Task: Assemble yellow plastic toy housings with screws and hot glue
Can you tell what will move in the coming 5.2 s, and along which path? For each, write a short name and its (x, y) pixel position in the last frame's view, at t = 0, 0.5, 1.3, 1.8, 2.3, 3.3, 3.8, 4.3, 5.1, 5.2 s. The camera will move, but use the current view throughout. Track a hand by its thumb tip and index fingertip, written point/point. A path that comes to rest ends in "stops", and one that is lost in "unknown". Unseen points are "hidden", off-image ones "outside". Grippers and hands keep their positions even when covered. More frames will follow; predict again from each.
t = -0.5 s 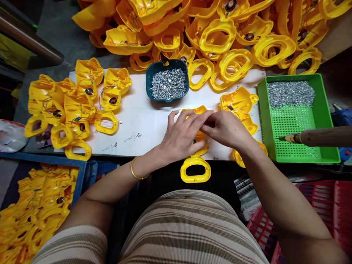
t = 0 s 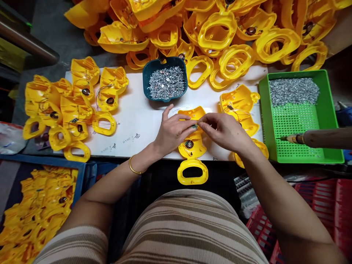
yellow toy housing with loop handle: (192, 144) (191, 144) (190, 144) (189, 144) (188, 149) (185, 152) (185, 152) (188, 149) (190, 145) (189, 145)
grey electric screwdriver: (326, 138) (326, 138) (326, 138) (326, 138) outside outside outside outside (289, 93) (285, 92)
left hand: (196, 126)/(197, 124) (194, 125)/(193, 123) (196, 125)/(194, 124) (195, 127)/(193, 124) (196, 127)/(192, 131) (192, 132)/(187, 131) (192, 132)/(189, 131) (196, 130)/(193, 130) (198, 124)/(192, 127) (198, 125)/(192, 126)
right hand: (199, 124)/(199, 126) (200, 128)/(197, 123) (220, 134)/(214, 122) unknown

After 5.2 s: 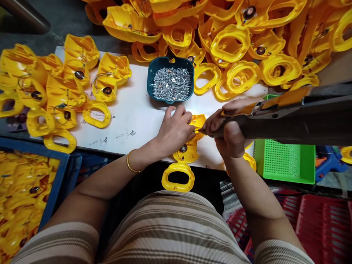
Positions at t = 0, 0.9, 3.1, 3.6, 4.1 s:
yellow toy housing with loop handle: (185, 150) (179, 147) (182, 130) stops
yellow toy housing with loop handle: (244, 154) (244, 154) (244, 142) stops
grey electric screwdriver: (286, 123) outside hidden (345, 205) (345, 205)
left hand: (197, 131)/(190, 131) (193, 133)/(192, 130) (225, 120)/(236, 120) (233, 117)/(241, 112) (232, 121)/(247, 104)
right hand: (227, 126)/(223, 110) (318, 143)/(317, 116) unknown

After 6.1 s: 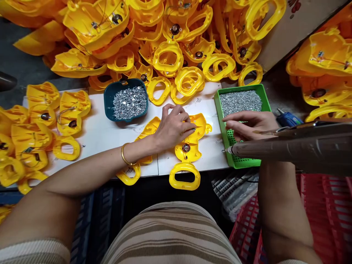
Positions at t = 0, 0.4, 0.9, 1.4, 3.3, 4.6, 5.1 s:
yellow toy housing with loop handle: (143, 141) (143, 141) (143, 141) (143, 141) (143, 141) (143, 141) (145, 148)
grey electric screwdriver: (300, 149) (300, 149) (300, 149) (293, 163) (298, 128) (285, 102) (308, 159)
left hand: (194, 127)/(195, 128) (195, 127)/(195, 127) (193, 130)/(195, 128) (193, 130)/(195, 129) (195, 131)/(193, 133) (194, 130)/(194, 130) (162, 155)/(172, 136)
right hand: (222, 120)/(218, 121) (193, 126)/(202, 133) (199, 122)/(200, 126) (263, 171)/(252, 134) (306, 119)/(270, 100) (226, 121)/(224, 100) (330, 164)/(302, 133)

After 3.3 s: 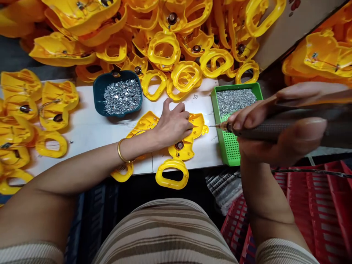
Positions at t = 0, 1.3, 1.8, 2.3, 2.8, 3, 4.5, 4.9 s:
yellow toy housing with loop handle: (139, 133) (139, 133) (140, 144) (164, 135) (160, 134) stops
yellow toy housing with loop handle: (181, 147) (182, 148) (188, 144) (188, 144) (188, 144) (188, 144) (188, 144) (191, 140)
grey electric screwdriver: (294, 128) (282, 99) (299, 156) (304, 169) (320, 199) (318, 205) (259, 194) (281, 173)
left hand: (191, 128)/(189, 130) (190, 127)/(190, 127) (157, 152)/(167, 133) (177, 145)/(171, 122) (130, 104)/(129, 100) (131, 100)/(131, 97) (193, 170)/(189, 165) (188, 176)/(187, 158)
right hand: (306, 119)/(268, 97) (223, 119)/(221, 97) (321, 163)/(296, 132) (283, 172)/(285, 148) (283, 197)/(298, 179) (284, 203)/(299, 183) (266, 229)/(245, 183) (266, 178)/(256, 148)

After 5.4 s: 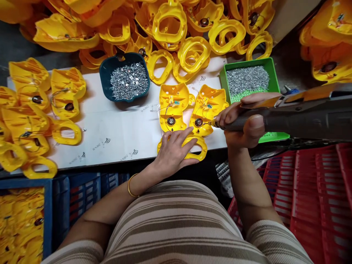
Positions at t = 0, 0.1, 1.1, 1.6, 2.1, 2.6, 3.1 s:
grey electric screwdriver: (291, 120) (291, 120) hidden hidden (310, 149) (278, 151) (264, 148)
left hand: (197, 159)/(195, 141) (197, 160)/(195, 141) (211, 159)/(205, 137) (145, 81)/(140, 83) unknown

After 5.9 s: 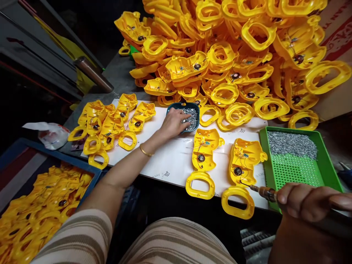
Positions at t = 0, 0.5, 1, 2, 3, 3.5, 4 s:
yellow toy housing with loop handle: (202, 159) (202, 159) (202, 159) (202, 159) (201, 157) (203, 158) (214, 165)
grey electric screwdriver: hidden (308, 211) (294, 204) (265, 189) (255, 159) hidden hidden
left hand: (191, 125)/(193, 120) (187, 120)/(189, 119) (204, 166)/(210, 159) (209, 178)/(218, 168) (205, 203)/(206, 187) (203, 204)/(211, 191) (193, 138)/(195, 133)

